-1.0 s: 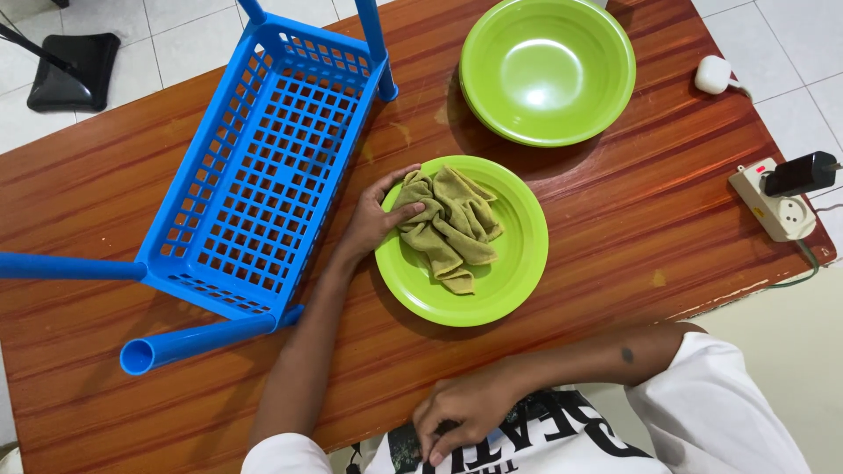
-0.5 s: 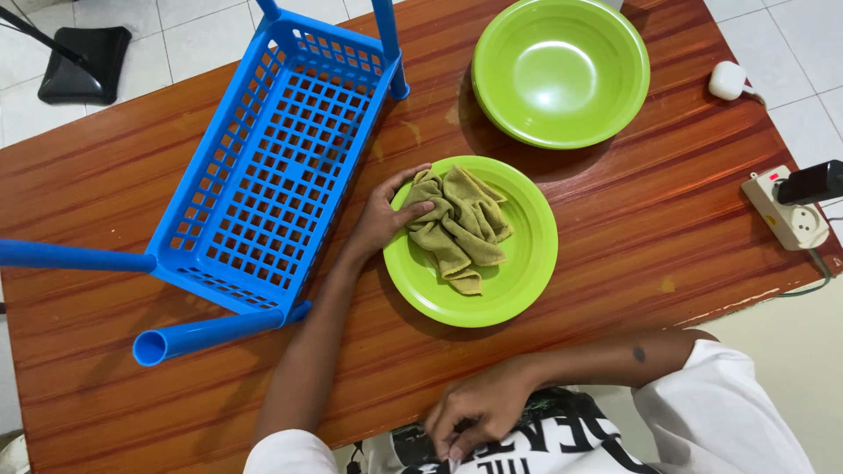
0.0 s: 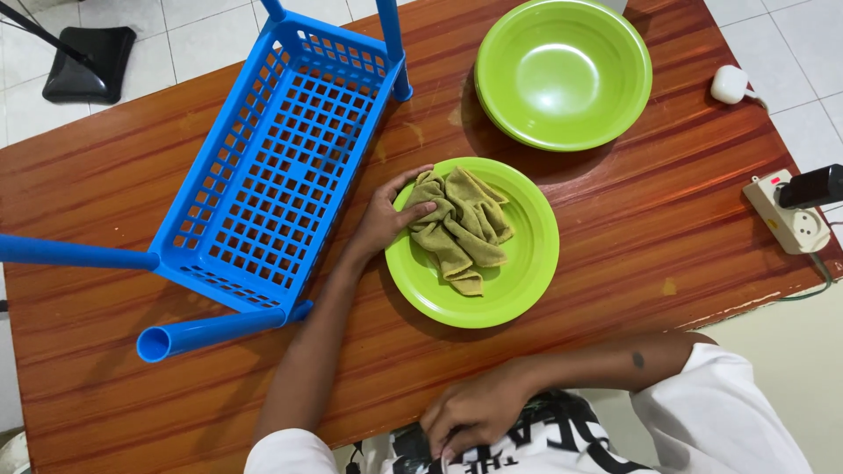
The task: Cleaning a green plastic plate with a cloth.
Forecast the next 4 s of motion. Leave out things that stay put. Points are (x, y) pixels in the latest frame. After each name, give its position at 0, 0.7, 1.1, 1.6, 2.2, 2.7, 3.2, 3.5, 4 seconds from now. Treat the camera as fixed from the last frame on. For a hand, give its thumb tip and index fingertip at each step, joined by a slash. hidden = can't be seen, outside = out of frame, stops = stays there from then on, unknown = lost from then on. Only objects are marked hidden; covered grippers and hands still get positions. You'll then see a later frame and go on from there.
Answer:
olive green cloth: (458, 226) (458, 226) (435, 240) (430, 246) (435, 278) (444, 219) stops
left hand: (438, 209)/(433, 167) (438, 209)/(433, 168) (411, 179)/(432, 170) (405, 174)/(430, 168) (399, 169)/(430, 166) (404, 173)/(429, 166) (414, 173)/(431, 164) stops
right hand: (450, 463)/(446, 461) (459, 449)/(454, 452) (429, 263)/(426, 223) (425, 268)/(432, 220) (435, 299)/(432, 253) (437, 249)/(430, 203) (454, 259)/(436, 228) (456, 240)/(448, 199) (451, 254)/(437, 215)

